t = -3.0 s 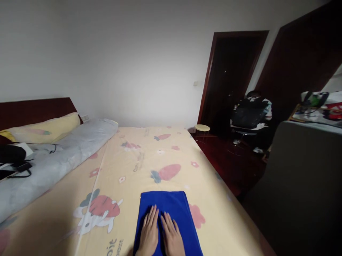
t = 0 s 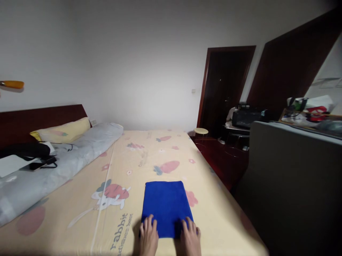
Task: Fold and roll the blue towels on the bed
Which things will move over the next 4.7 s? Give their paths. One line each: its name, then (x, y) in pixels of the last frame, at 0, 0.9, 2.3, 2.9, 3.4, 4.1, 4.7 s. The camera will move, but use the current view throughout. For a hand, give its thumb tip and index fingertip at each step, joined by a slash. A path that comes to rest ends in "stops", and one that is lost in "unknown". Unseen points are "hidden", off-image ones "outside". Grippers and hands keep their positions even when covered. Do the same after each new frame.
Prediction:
blue towel: (166, 209) (166, 207) (165, 217) (165, 219) stops
left hand: (154, 232)/(156, 221) (139, 235)/(147, 231) (141, 235)/(147, 232) (160, 243)/(165, 227) (140, 240)/(146, 228) (144, 230)/(148, 219) (141, 241)/(147, 223)
right hand: (182, 231)/(180, 222) (191, 232)/(187, 230) (192, 235)/(187, 229) (173, 241)/(166, 229) (194, 238)/(188, 228) (182, 224)/(179, 217) (187, 233)/(181, 222)

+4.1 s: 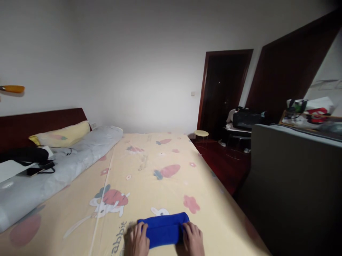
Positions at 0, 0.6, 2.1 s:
left hand: (144, 239)/(149, 227) (141, 251)/(148, 232) (145, 250)/(148, 226)
right hand: (184, 232)/(180, 225) (189, 243)/(183, 230) (186, 238)/(177, 218)

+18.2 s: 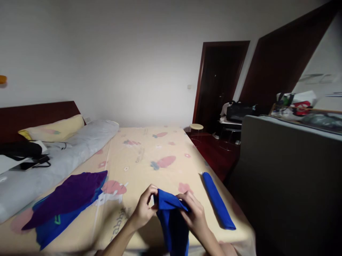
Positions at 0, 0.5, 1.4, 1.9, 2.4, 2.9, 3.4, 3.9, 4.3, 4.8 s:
blue towel: (174, 219) (170, 196) (164, 208) (163, 199) (157, 164) (156, 204) (156, 211) (157, 210) (158, 207) (157, 201)
left hand: (159, 202)/(159, 198) (131, 177)/(135, 173) (101, 196)/(96, 202) (102, 179)/(100, 182) (101, 160)/(102, 160) (99, 223)/(99, 222) (86, 235)/(89, 238) (108, 192)/(110, 191) (115, 188)/(118, 188) (113, 186)/(112, 183)
right hand: (182, 204)/(177, 200) (201, 190)/(194, 188) (221, 182)/(220, 188) (216, 171)/(216, 172) (211, 158)/(210, 157) (212, 215)/(210, 215) (224, 237)/(221, 237) (200, 188)/(197, 187) (197, 183)/(195, 183) (196, 182)/(196, 179)

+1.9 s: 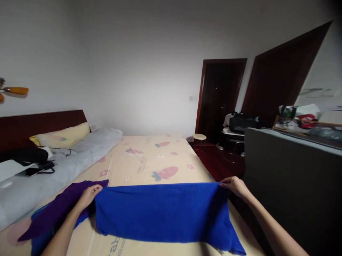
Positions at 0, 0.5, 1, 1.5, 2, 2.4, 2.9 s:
blue towel: (165, 212) (159, 174) (157, 218) (157, 227) (158, 226) (160, 223) (158, 215)
left hand: (104, 187)/(102, 190) (104, 168)/(105, 168) (97, 236)/(97, 236) (82, 250)/(84, 255) (108, 202)/(111, 201) (115, 198)/(118, 199) (113, 196)/(112, 193)
right hand: (220, 184)/(220, 185) (215, 169)/(214, 168) (218, 234)/(216, 235) outside (204, 202)/(201, 201) (201, 197)/(199, 197) (200, 196)/(199, 192)

